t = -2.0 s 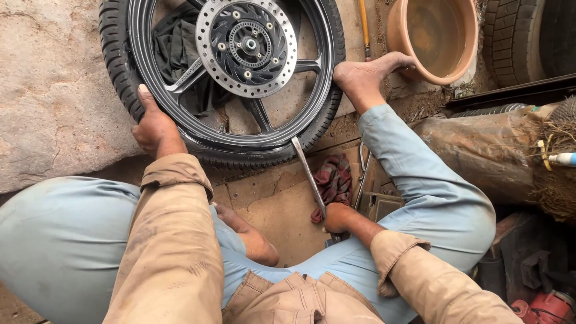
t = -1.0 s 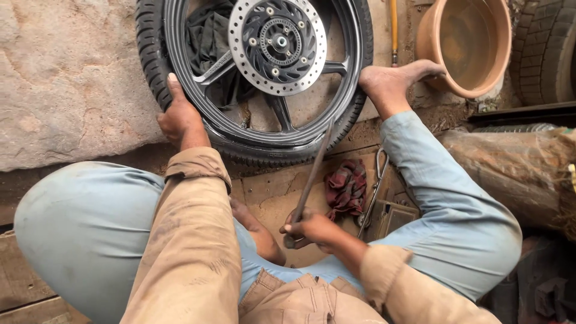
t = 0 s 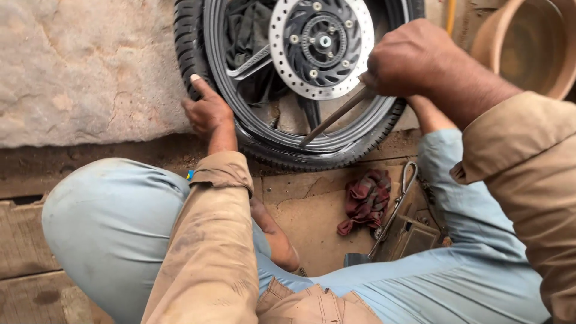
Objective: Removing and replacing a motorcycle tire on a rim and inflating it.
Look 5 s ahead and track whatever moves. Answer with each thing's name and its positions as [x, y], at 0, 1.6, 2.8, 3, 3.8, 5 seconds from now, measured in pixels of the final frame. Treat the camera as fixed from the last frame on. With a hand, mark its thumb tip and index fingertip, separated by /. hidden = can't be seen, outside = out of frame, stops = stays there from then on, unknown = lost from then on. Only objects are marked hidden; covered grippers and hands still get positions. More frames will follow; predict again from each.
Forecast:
motorcycle wheel with tire and brake disc: [308, 49] [307, 49] [309, 50] [308, 49] [306, 48] [267, 80]
metal tire lever: [340, 112] hidden hidden hidden [325, 167] outside
left hand: [193, 76]/[181, 100] [192, 78]/[181, 102] [208, 73]/[177, 109] [211, 75]/[178, 111] [209, 66]/[176, 95] [226, 70]/[181, 94]

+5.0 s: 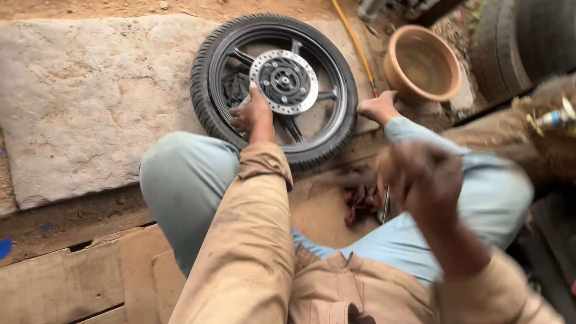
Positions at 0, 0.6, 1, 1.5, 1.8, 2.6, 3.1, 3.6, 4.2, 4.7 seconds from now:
motorcycle wheel with tire and brake disc: [277, 88] [291, 75] [295, 70] [295, 64] [292, 64] [287, 70] [292, 69] [290, 68] [286, 73] [294, 66]
metal tire lever: [356, 180] [379, 91] [440, 45] [418, 59] [387, 77] [321, 43] [362, 115] [384, 154] hidden hidden
left hand: [254, 84]/[226, 114] [238, 99]/[204, 122] [310, 146]/[292, 115] [315, 161]/[313, 125] [313, 158]/[311, 123] [309, 156]/[306, 126] [309, 140]/[303, 126] [319, 152]/[302, 119] [268, 87]/[259, 89] [267, 57]/[268, 68]
right hand: [409, 153]/[409, 183] [404, 27]/[402, 53] outside/[486, 18] [452, 29]/[448, 46] [410, 50]/[407, 67] [360, 26]/[354, 45] [290, 72]/[295, 89] [376, 96]/[378, 109] [360, 116]/[365, 121] [324, 65]/[318, 74]

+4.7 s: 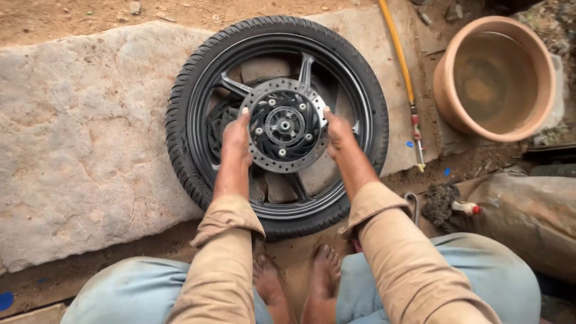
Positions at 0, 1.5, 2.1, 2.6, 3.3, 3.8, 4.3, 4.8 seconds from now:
motorcycle wheel with tire and brake disc: [281, 127] [243, 134] [251, 134] [245, 121] [361, 169] [302, 179] [310, 185] [261, 160]
left hand: [245, 113]/[251, 119] [175, 189]/[199, 169] [173, 181]/[185, 153] [170, 153]/[185, 129] [217, 186]/[232, 167] [307, 203]/[266, 178] [277, 189]/[261, 198] [251, 202]/[232, 198]
right hand: [326, 111]/[319, 117] [340, 128]/[324, 131] [360, 91]/[339, 99] [343, 107]/[332, 94] [284, 137]/[286, 117] [214, 124]/[230, 108] [407, 130]/[390, 137] [364, 128]/[348, 137]

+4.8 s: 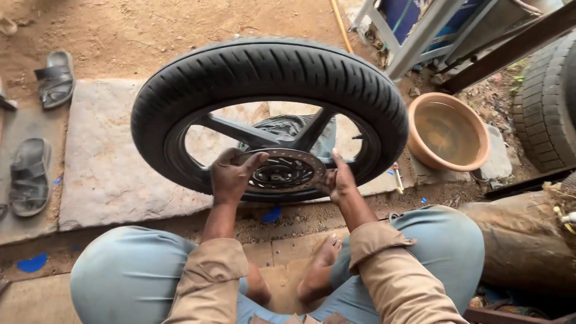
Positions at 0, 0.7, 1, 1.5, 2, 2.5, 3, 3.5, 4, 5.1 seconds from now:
motorcycle wheel with tire and brake disc: [273, 135] [317, 140] [311, 142] [294, 134] [285, 134] [322, 138] [295, 131] [292, 136] [326, 116] [311, 120]
left hand: [265, 153]/[254, 158] [264, 162]/[267, 160] [267, 152]/[261, 156] [272, 151]/[271, 153] [265, 156]/[260, 157] [290, 169]/[278, 173] [280, 161]/[274, 168] [269, 162]/[255, 177] [269, 158]/[269, 168] [333, 115]/[263, 90]
right hand: [336, 150]/[328, 159] [365, 127]/[367, 121] [348, 124]/[348, 121] [381, 145]/[366, 158] [362, 137]/[348, 145] [347, 113]/[349, 101] [291, 119]/[294, 115] [361, 125]/[352, 122] [391, 115]/[395, 121] [298, 93]/[309, 99]

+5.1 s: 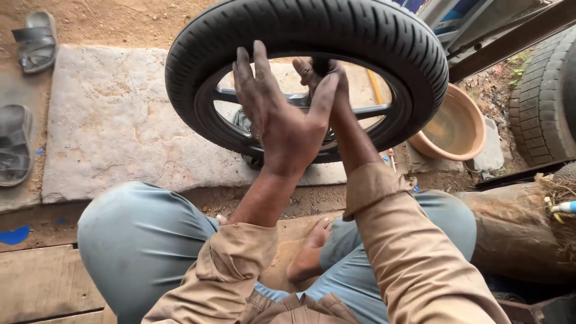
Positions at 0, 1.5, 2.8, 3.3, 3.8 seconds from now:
motorcycle wheel with tire and brake disc: [308, 90] [344, 116] [206, 97] [195, 94] [183, 91]
dark grey cloth: [245, 124] [245, 124] [245, 124] [301, 152] [277, 103]
left hand: [332, 85]/[258, 51] [360, 124]/[321, 56] [196, 36]/[180, 18] unknown
right hand: [296, 62]/[307, 69] [401, 154]/[409, 127] [340, 115]/[339, 117] [323, 154]/[334, 140] [298, 87]/[304, 75]

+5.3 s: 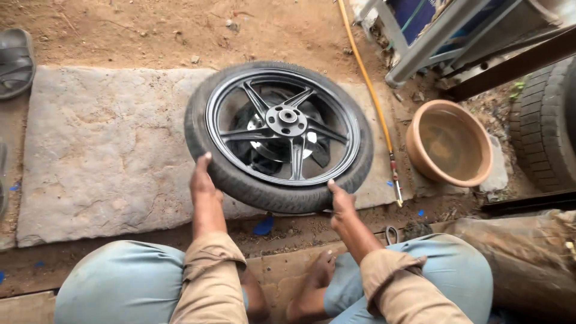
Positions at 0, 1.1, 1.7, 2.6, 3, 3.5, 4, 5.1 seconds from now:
metal tool with loop handle: [392, 237] [392, 237] [392, 237] [392, 237] [402, 273] [408, 267] [414, 266] [411, 254]
left hand: [211, 152]/[215, 150] [237, 188]/[232, 189] [264, 204]/[258, 206] [355, 245]/[346, 241] [347, 244]/[337, 242] [346, 250]/[336, 247] [346, 252]/[337, 250] [351, 263]/[353, 256]
right hand: [331, 179]/[336, 184] [332, 188]/[336, 184] [304, 180]/[309, 177] [403, 288]/[403, 286] [390, 288]/[401, 291] [396, 288]/[403, 289] [399, 282]/[402, 283] [390, 273]/[396, 274]

